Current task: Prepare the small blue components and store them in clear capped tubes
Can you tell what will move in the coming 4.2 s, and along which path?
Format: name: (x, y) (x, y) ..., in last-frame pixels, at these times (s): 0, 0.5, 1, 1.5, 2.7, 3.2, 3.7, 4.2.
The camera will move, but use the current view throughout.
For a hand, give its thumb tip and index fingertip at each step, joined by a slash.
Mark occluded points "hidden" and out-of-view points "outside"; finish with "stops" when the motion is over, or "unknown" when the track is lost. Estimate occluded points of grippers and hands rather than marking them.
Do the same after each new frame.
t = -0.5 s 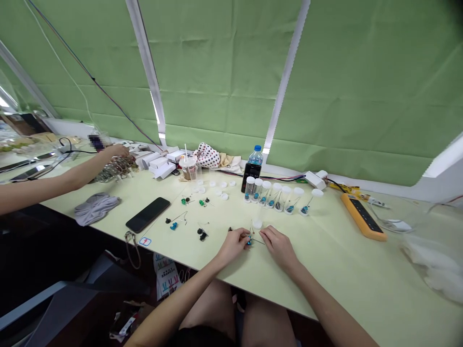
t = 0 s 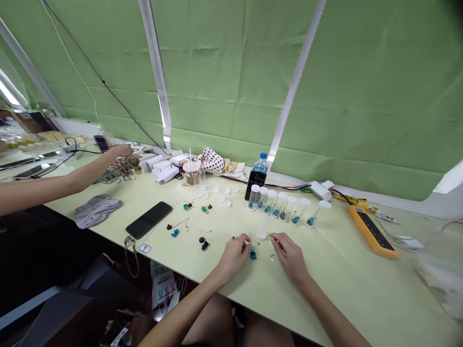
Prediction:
left hand: (250, 244)/(251, 244) (240, 194)/(239, 190) (250, 199)/(250, 188) (256, 192)/(252, 189) (258, 190)/(252, 190) (258, 191)/(253, 189) (255, 200)/(252, 190) (259, 200)/(252, 190)
right hand: (277, 247)/(271, 239) (254, 191)/(254, 182) (257, 193)/(254, 189) (260, 195)/(260, 185) (264, 196)/(261, 188) (262, 196)/(260, 187) (262, 190)/(260, 187) (264, 194)/(263, 188)

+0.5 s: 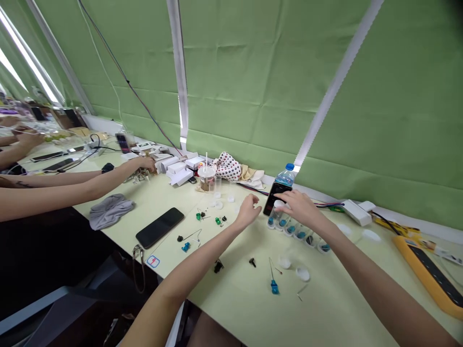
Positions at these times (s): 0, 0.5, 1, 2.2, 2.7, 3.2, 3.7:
left hand: (260, 208)/(259, 202) (270, 213)/(270, 200) (278, 206)/(272, 202) (280, 204)/(273, 203) (281, 206)/(273, 202) (276, 215)/(272, 203) (280, 215)/(272, 202)
right hand: (279, 208)/(277, 196) (281, 209)/(276, 203) (286, 213)/(284, 199) (291, 214)/(286, 203) (289, 215)/(284, 202) (289, 208)/(285, 202) (290, 212)/(288, 204)

